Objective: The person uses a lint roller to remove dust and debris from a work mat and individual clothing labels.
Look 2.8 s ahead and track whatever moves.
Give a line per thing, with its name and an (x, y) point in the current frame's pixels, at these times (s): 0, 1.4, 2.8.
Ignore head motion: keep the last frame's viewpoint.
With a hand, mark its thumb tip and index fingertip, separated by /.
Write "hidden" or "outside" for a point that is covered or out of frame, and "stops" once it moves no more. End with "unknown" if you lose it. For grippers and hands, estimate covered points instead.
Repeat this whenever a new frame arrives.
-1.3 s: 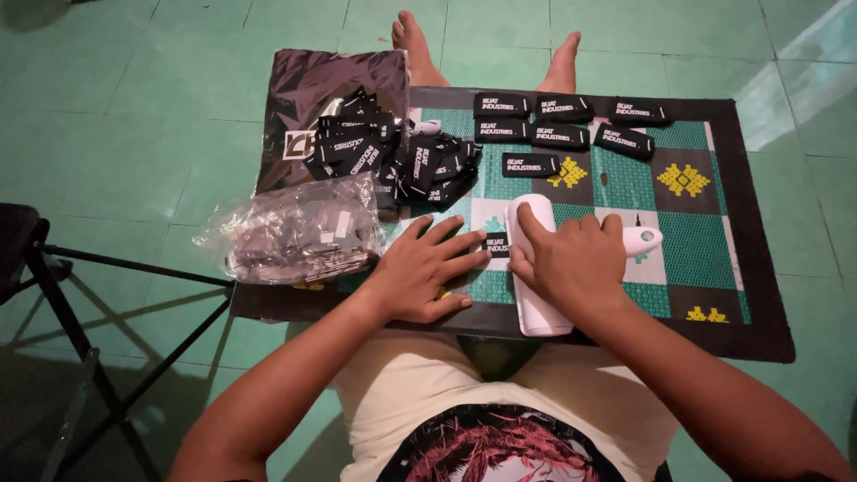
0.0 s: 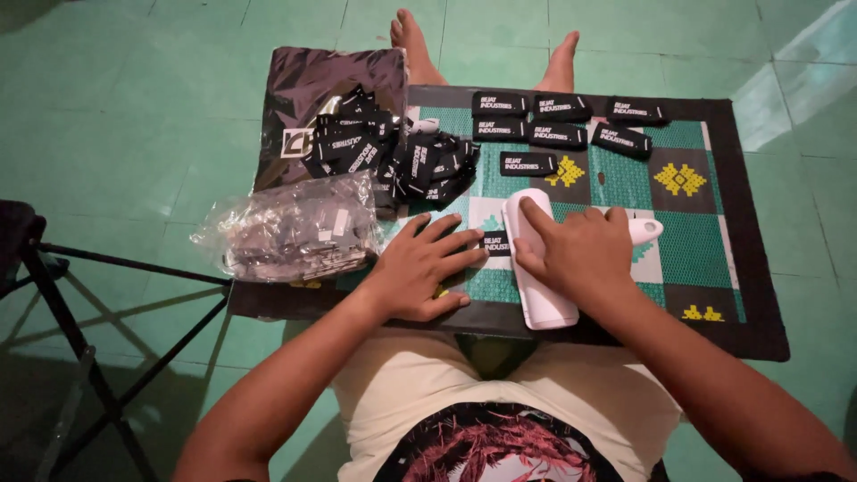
right hand: (522, 238)/(524, 203) (515, 234)/(517, 198) (504, 243)/(513, 199)

